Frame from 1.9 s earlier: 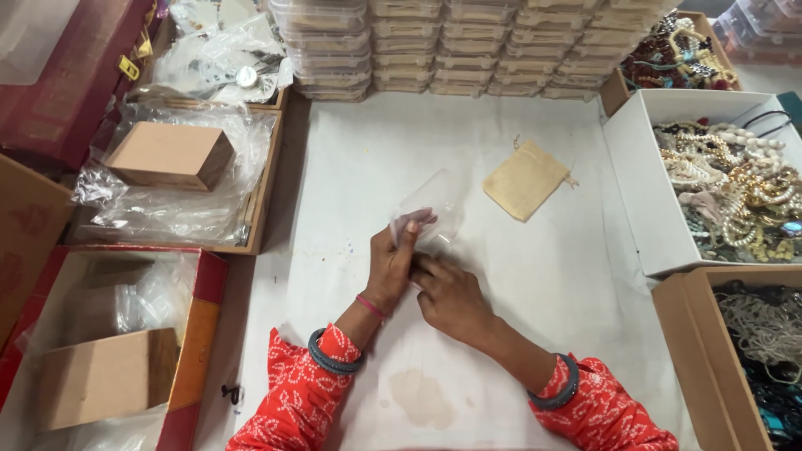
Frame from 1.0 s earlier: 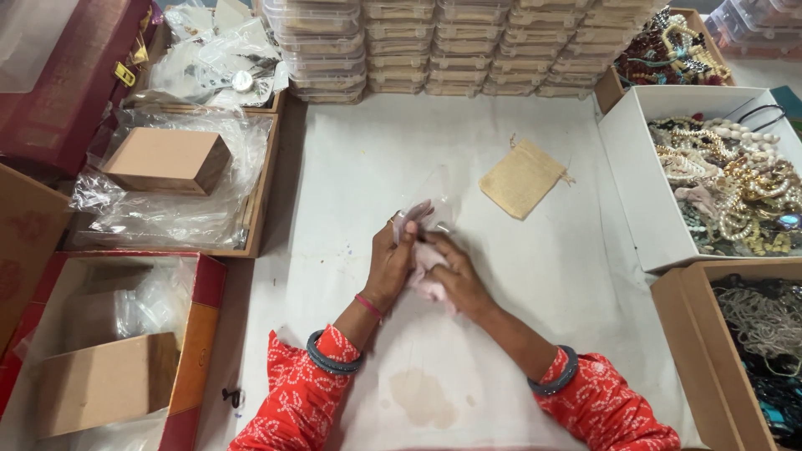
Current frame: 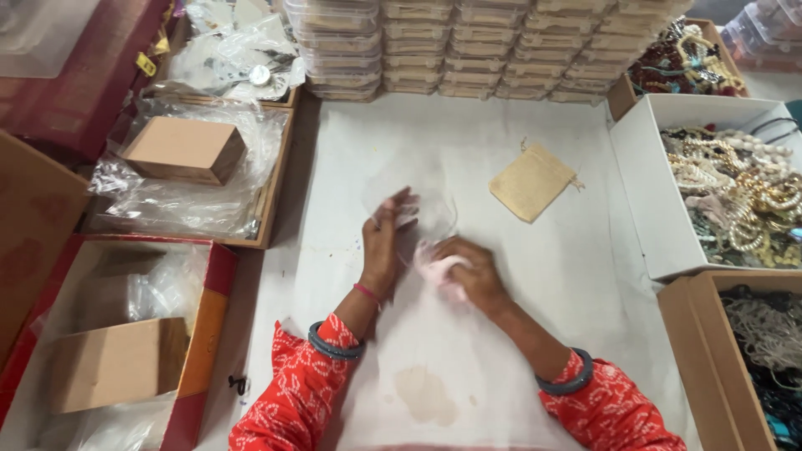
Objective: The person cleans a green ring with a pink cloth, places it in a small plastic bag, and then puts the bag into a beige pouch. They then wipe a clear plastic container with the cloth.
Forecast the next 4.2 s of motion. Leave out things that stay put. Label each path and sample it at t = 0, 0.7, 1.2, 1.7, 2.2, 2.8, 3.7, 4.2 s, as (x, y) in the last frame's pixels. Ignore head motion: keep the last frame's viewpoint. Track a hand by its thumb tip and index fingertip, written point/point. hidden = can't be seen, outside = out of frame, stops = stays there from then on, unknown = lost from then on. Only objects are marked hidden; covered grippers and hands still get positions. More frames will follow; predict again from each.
clear plastic hinged container: (416, 219) (382, 197) (402, 208) (415, 204) (293, 162) (347, 172) (455, 194) (418, 201)
pink cloth: (441, 272) (477, 250) (438, 251) (488, 237) (487, 242) (479, 243) (489, 234) (432, 237)
left hand: (390, 199)/(409, 190) (363, 188)/(379, 176) (393, 204)/(405, 196) (404, 202)/(412, 190) (261, 169)/(287, 144) (320, 172)/(338, 160) (382, 191)/(381, 190) (415, 214)/(425, 225)
right hand: (452, 271)/(438, 263) (486, 242)/(479, 218) (441, 269)/(437, 242) (502, 232)/(500, 204) (497, 230)/(490, 201) (490, 231)/(482, 215) (478, 227)/(493, 202) (431, 272)/(417, 253)

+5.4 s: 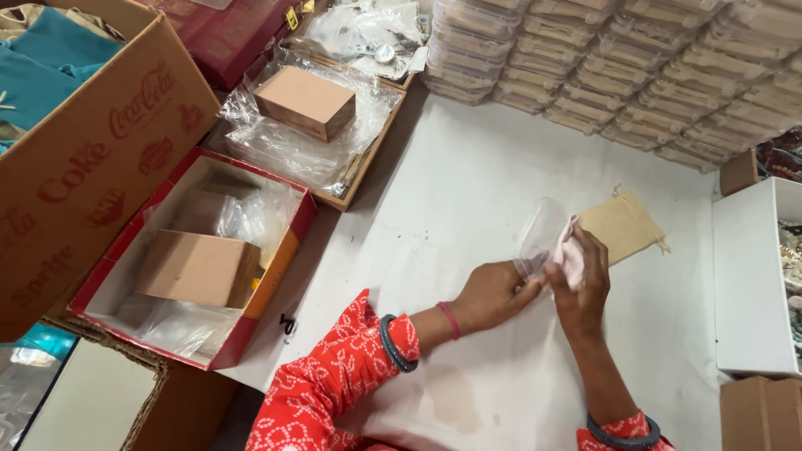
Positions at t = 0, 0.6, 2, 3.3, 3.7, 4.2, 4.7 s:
clear plastic hinged container: (543, 241) (545, 264) (524, 265) (514, 270) stops
pink cloth: (570, 254) (586, 247) (554, 262) (533, 304) stops
left hand: (543, 283)/(542, 264) (439, 220)/(443, 183) (470, 258)/(508, 236) (450, 282)/(483, 258) (453, 284)/(484, 263) (428, 329)/(448, 285) (456, 373)/(480, 320)
right hand: (547, 262)/(574, 229) (556, 260)/(575, 230) (545, 264)/(552, 242) (462, 224)/(462, 223) (425, 250)/(423, 240) (455, 131)/(461, 128) outside

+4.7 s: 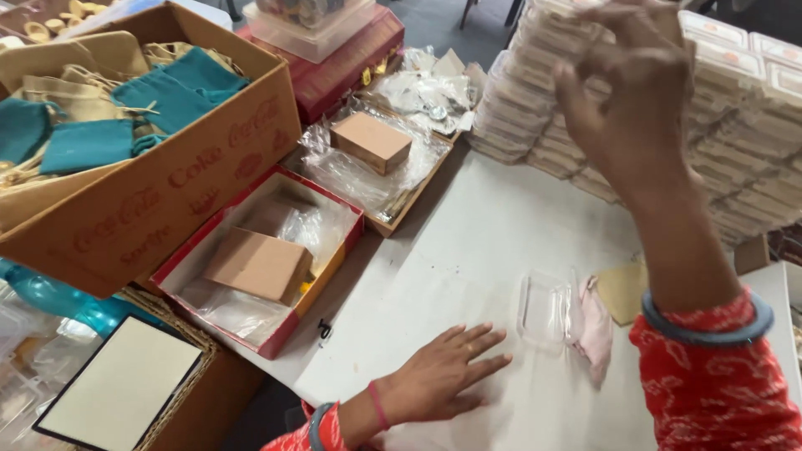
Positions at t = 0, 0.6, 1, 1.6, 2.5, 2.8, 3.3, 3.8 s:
clear plastic hinged container: (548, 311) (560, 310) (558, 294) (566, 292) (546, 289) (551, 294) (535, 276) (550, 302)
pink cloth: (594, 330) (602, 330) (623, 325) (556, 301) (568, 319) (590, 333) (551, 318) (588, 329)
left hand: (482, 406)/(510, 357) (567, 354)/(551, 303) (548, 315)/(550, 302) (534, 320)/(545, 317) (517, 281)/(536, 287) (515, 278)/(533, 286) (497, 271)/(521, 268) (510, 274)/(538, 279)
right hand: (578, 91)/(584, 94) (596, 338)/(606, 288) (601, 332)/(609, 307) (560, 335)/(549, 298) (557, 344)/(554, 315) (587, 324)/(578, 307) (531, 342)/(545, 308) (607, 317)/(589, 297)

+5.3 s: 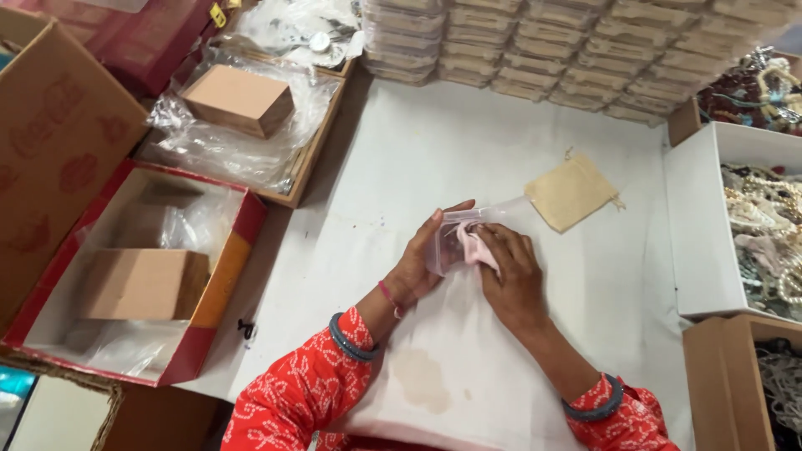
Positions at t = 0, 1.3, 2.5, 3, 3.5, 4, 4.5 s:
clear plastic hinged container: (470, 234) (471, 241) (489, 240) (481, 229) (453, 224) (472, 216) (465, 218)
pink cloth: (476, 248) (466, 269) (500, 232) (523, 228) (498, 243) (468, 268) (468, 250)
left hand: (440, 210)/(475, 206) (464, 229)/(480, 197) (466, 263)/(486, 228) (452, 237)/(469, 202) (444, 210)/(449, 185) (463, 226)/(472, 208) (456, 216)/(472, 212)
right hand: (483, 263)/(478, 228) (476, 281)/(458, 256) (507, 246)/(498, 216) (520, 232)/(538, 200) (492, 254)/(502, 222) (468, 279)/(466, 237) (488, 259)/(474, 239)

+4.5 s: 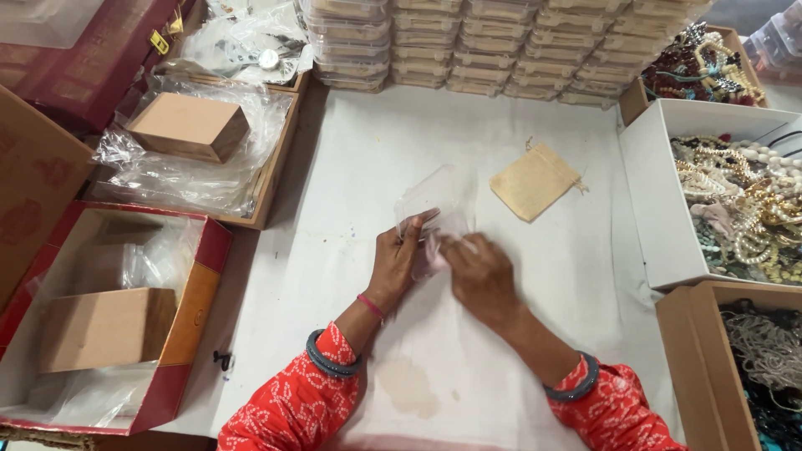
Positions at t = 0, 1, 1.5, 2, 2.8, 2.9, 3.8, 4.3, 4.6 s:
clear plastic hinged container: (430, 219) (435, 229) (453, 241) (452, 244) (446, 229) (427, 233) (448, 216) stops
pink cloth: (437, 251) (439, 276) (441, 239) (442, 235) (444, 270) (471, 250) (447, 257) (445, 266) (456, 288)
left hand: (419, 219)/(437, 213) (412, 217)/(430, 207) (425, 229)/(450, 229) (436, 236)/(447, 227) (419, 225)/(435, 210) (399, 216)/(419, 201) (442, 235)/(445, 213) stops
right hand: (457, 257)/(442, 239) (445, 287)/(434, 269) (459, 255)/(441, 228) (457, 257)/(437, 229) (459, 277)/(437, 257) (477, 257)/(460, 240) (458, 267)/(448, 234) (452, 276)/(450, 240) (460, 282)/(436, 239)

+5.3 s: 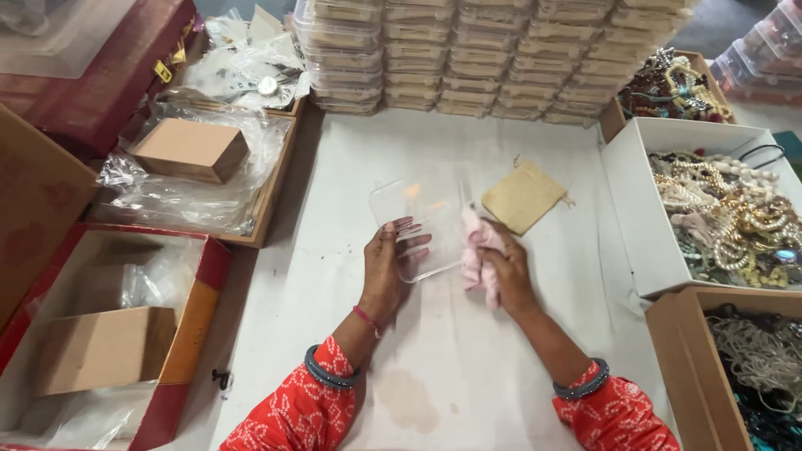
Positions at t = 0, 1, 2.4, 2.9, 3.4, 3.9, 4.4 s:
clear plastic hinged container: (420, 225) (457, 267) (415, 235) (431, 234) (450, 252) (452, 251) (442, 248)
pink cloth: (480, 254) (451, 289) (428, 277) (481, 239) (583, 263) (582, 270) (582, 270)
left hand: (388, 224)/(409, 220) (432, 241)/(446, 225) (411, 239)/(421, 248) (425, 248)/(431, 257) (429, 241)/(418, 239) (428, 251)/(413, 213) (431, 266)/(428, 229)
right hand: (489, 254)/(484, 221) (478, 254)/(450, 251) (436, 298)/(421, 276) (494, 254)/(476, 239) (580, 282)/(580, 260) (551, 199)/(562, 180) (542, 191)/(554, 179)

